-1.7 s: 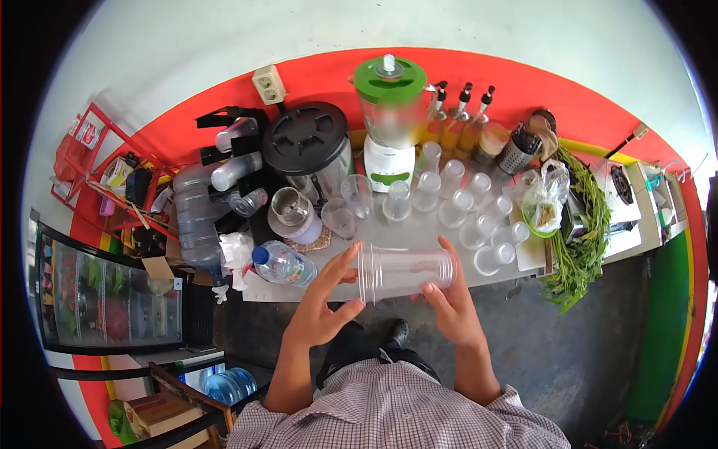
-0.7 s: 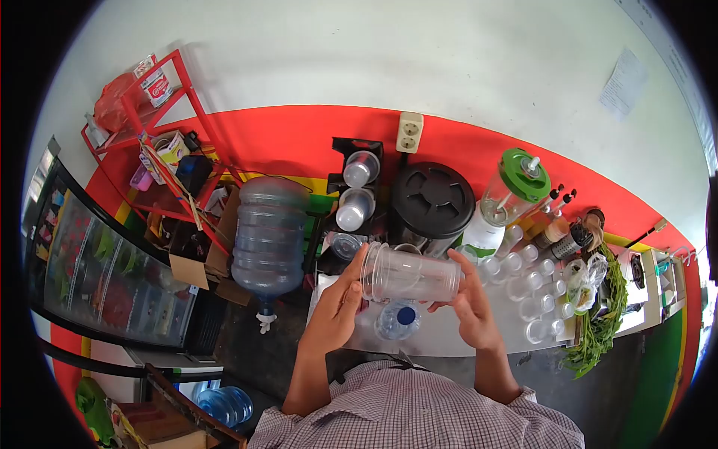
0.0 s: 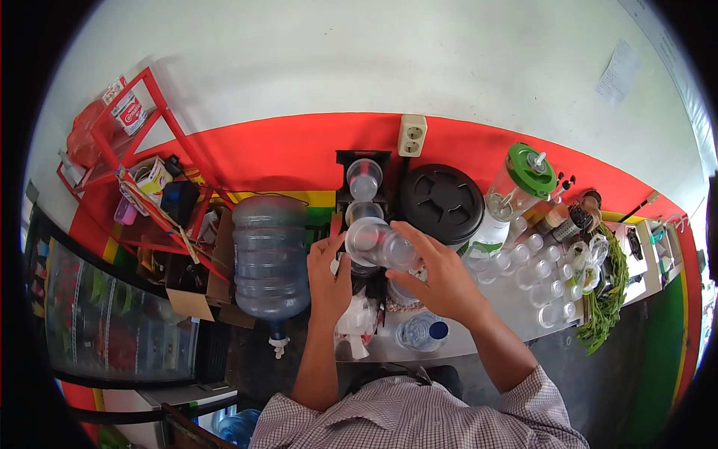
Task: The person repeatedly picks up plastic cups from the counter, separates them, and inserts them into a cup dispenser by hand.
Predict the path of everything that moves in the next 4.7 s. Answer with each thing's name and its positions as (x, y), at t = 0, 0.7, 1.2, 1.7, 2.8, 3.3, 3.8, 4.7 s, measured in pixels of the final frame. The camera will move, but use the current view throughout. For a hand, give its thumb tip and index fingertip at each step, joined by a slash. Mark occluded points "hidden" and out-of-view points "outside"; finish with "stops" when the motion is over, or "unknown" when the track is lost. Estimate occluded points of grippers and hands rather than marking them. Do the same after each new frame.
stack of clear plastic cups: (381, 245) (367, 234) (361, 223) (364, 223) (361, 228) stops
stack of clear plastic cups: (504, 268) (504, 268) (504, 268) (504, 268) (504, 268) (496, 268) (533, 276) (561, 308)
left hand: (346, 258)/(343, 234) (346, 245)/(339, 226) (348, 249)/(343, 233) (348, 243)/(340, 229) (508, 306)/(506, 295) (492, 292)/(481, 271) (506, 311)/(491, 290) (548, 348)/(537, 301)
right hand: (392, 277)/(397, 224) (378, 275)/(363, 237) (369, 262)/(343, 236) (366, 258)/(343, 227) (526, 309)/(522, 285) (498, 272)/(500, 243) (535, 284)/(541, 257) (567, 300)/(556, 287)

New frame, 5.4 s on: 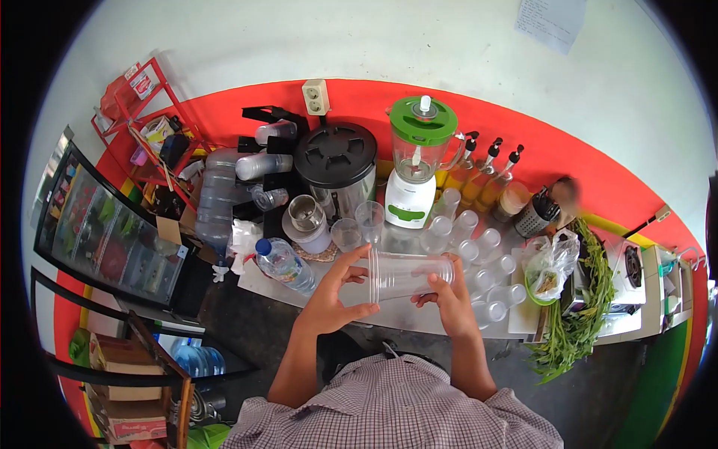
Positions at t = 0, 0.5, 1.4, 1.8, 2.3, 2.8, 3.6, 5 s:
stack of clear plastic cups: (411, 276) (315, 235) (253, 133) (267, 128) (268, 128) (269, 126) (273, 133) (273, 133)
left hand: (377, 313)/(368, 249) (290, 277)/(269, 214) (236, 157)/(231, 139) (253, 142)/(259, 133) (255, 143)/(263, 134) (253, 143)/(262, 133) (214, 161)/(219, 148) (471, 302)/(477, 290)
right hand: (432, 274)/(436, 258) (340, 232)/(346, 208) (256, 155)/(260, 122) (255, 136)/(256, 108) (257, 142)/(245, 126) (266, 139)/(259, 124) (240, 151)/(251, 124) (492, 306)/(498, 289)

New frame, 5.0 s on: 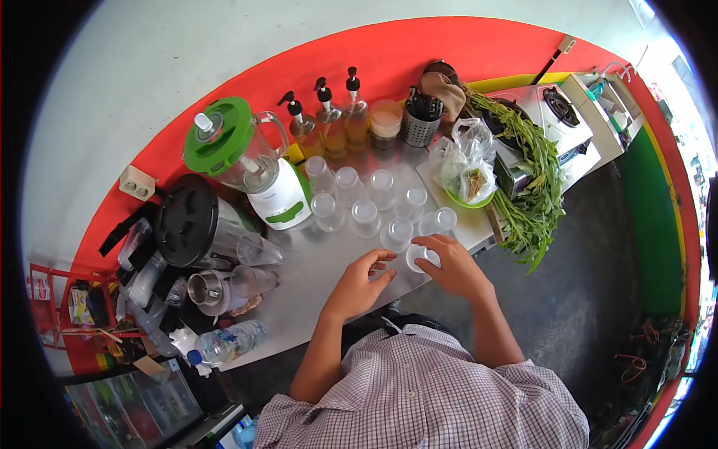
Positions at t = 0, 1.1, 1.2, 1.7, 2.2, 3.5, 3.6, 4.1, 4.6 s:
stack of clear plastic cups: (423, 257) (445, 255) (441, 250) (349, 264) (302, 276) (319, 261) (324, 257) (340, 248) (355, 247)
single clear plastic cup: hidden hidden hidden hidden hidden hidden (305, 287) (319, 272) (328, 273)
left hand: (393, 274)/(393, 255) (418, 275)/(419, 249) (409, 272)/(408, 243) (331, 304)/(298, 257) (285, 317)/(253, 268) (316, 305)/(295, 267) (319, 303)/(300, 266) (328, 287)/(311, 258) (334, 287)/(317, 261)
right hand: (418, 265)/(415, 241) (446, 272)/(459, 234) (446, 267)/(463, 226) (375, 265)/(374, 219) (321, 278)/(322, 233) (326, 260)/(335, 235) (329, 258)/(337, 231) (354, 240)/(358, 231) (367, 240)/(371, 232)

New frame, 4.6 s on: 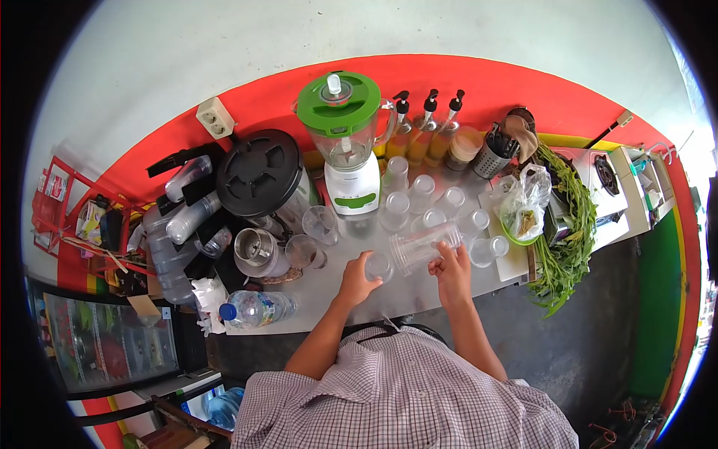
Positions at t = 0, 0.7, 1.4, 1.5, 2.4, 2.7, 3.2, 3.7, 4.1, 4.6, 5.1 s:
stack of clear plastic cups: (426, 248) (405, 237) (282, 259) (262, 262) (173, 196) (171, 188) (175, 181) (176, 180) (183, 174) (184, 173) (179, 183)
left hand: (381, 282)/(372, 254) (378, 278)/(354, 225) (248, 324)/(202, 255) (228, 321)/(189, 257) (161, 221)/(144, 196) (167, 214)/(147, 189) (170, 204)/(152, 180) (168, 208)/(157, 189) (164, 203)/(163, 194) (166, 202)/(166, 193) (162, 206)/(161, 196)
right hand: (442, 243)/(442, 238) (423, 235)/(432, 209) (282, 275)/(294, 211) (264, 279)/(270, 217) (162, 234)/(148, 196) (154, 227)/(143, 189) (157, 218)/(152, 180) (167, 217)/(152, 185) (173, 201)/(163, 173) (171, 198)/(171, 171) (172, 204)/(173, 167)

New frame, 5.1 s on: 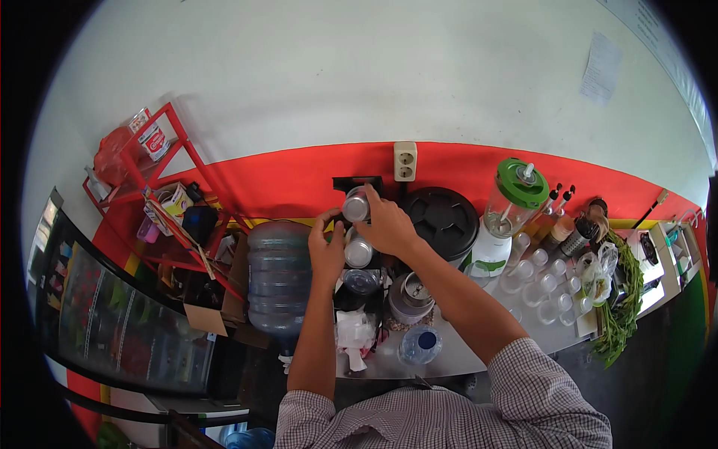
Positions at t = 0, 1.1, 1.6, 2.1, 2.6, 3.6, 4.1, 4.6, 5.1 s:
single clear plastic cup: (498, 325) (498, 325) (502, 324) (510, 322) (504, 318) (520, 321) hidden hidden hidden
stack of clear plastic cups: hidden (556, 306) (556, 306) (554, 308) (533, 318) (532, 321) (524, 317) (552, 304) (565, 300)
left hand: (338, 223)/(337, 212) (533, 328)/(538, 313) (519, 330)/(517, 306) (532, 326)/(524, 301) (533, 321)/(523, 299) (539, 327)/(537, 305) (521, 333)/(511, 314) (554, 325)/(531, 289) (567, 322)/(551, 284)
right hand: (358, 224)/(372, 188) (537, 326)/(532, 311) (566, 319)/(570, 303) (556, 318)/(567, 294) (540, 331)/(547, 307) (542, 331)/(546, 303) (529, 326)/(535, 305) (561, 309)/(550, 301) (582, 301)/(579, 282)

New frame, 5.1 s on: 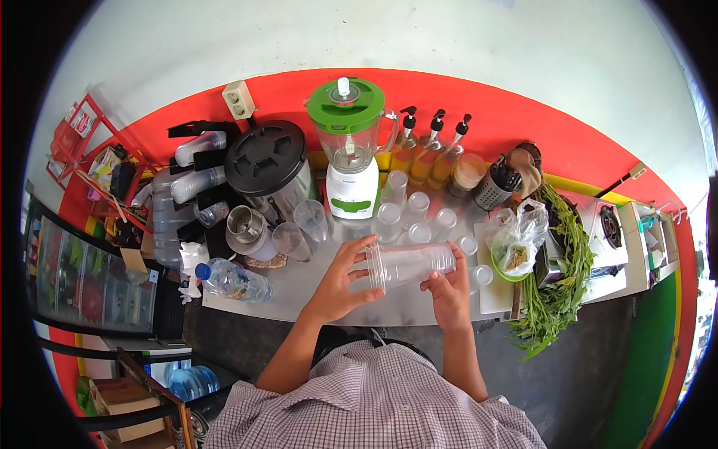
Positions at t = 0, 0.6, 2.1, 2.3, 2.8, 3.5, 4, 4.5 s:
stack of clear plastic cups: (411, 264) (408, 263) (385, 238) (359, 228) (243, 231) (186, 179) (182, 152) (176, 152)
left hand: (384, 296)/(373, 237) (391, 291)/(373, 243) (356, 280)/(321, 223) (333, 280)/(281, 214) (214, 288)/(181, 214) (169, 210)/(163, 163) (173, 175)/(163, 140) (176, 164)/(169, 140)
right hand: (430, 272)/(445, 244) (388, 289)/(406, 250) (363, 276)/(366, 236) (365, 265)/(372, 208) (248, 243)/(263, 185) (186, 192)/(194, 155) (166, 175)/(170, 138) (178, 179)/(167, 149)

